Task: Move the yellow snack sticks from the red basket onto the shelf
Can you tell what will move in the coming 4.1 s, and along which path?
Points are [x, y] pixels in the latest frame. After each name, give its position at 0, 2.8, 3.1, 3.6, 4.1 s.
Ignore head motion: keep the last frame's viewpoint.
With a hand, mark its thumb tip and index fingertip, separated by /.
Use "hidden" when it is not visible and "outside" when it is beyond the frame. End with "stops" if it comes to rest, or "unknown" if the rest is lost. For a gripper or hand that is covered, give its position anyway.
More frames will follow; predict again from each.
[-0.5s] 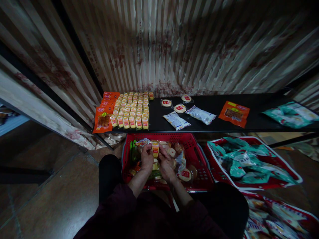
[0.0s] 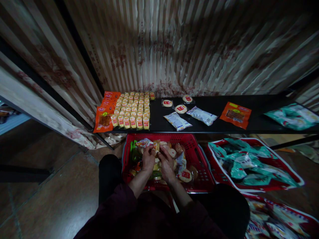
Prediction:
left hand: [154, 149]/[154, 146] [155, 151]/[155, 151] [155, 151]/[154, 149] [157, 155]/[154, 149] [158, 154]/[154, 148]

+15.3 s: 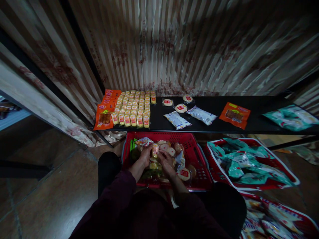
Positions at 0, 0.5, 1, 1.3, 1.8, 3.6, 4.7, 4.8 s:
left hand: [155, 146]/[154, 147] [156, 153]/[156, 148] unknown
right hand: [158, 152]/[158, 151] [159, 151]/[159, 151] [158, 152]/[159, 149] [157, 151]/[157, 149] [157, 151]/[157, 148] [155, 151]/[155, 145] [157, 151]/[158, 145] [158, 151]/[159, 144]

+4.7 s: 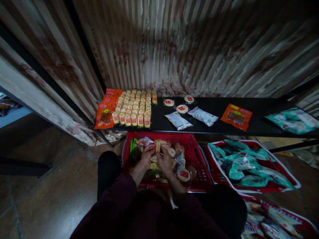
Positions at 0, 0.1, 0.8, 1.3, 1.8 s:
yellow snack pack with red label: [158, 146] [158, 146] [160, 139] [161, 125] [160, 113]
left hand: [156, 151]/[154, 147] [156, 151]/[155, 147] [157, 145]/[159, 138] [158, 133]/[159, 127] [162, 118]/[161, 113]
right hand: [158, 151]/[159, 146] [158, 151]/[160, 145] [161, 143]/[162, 138] [162, 130]/[162, 126] [161, 118]/[162, 115]

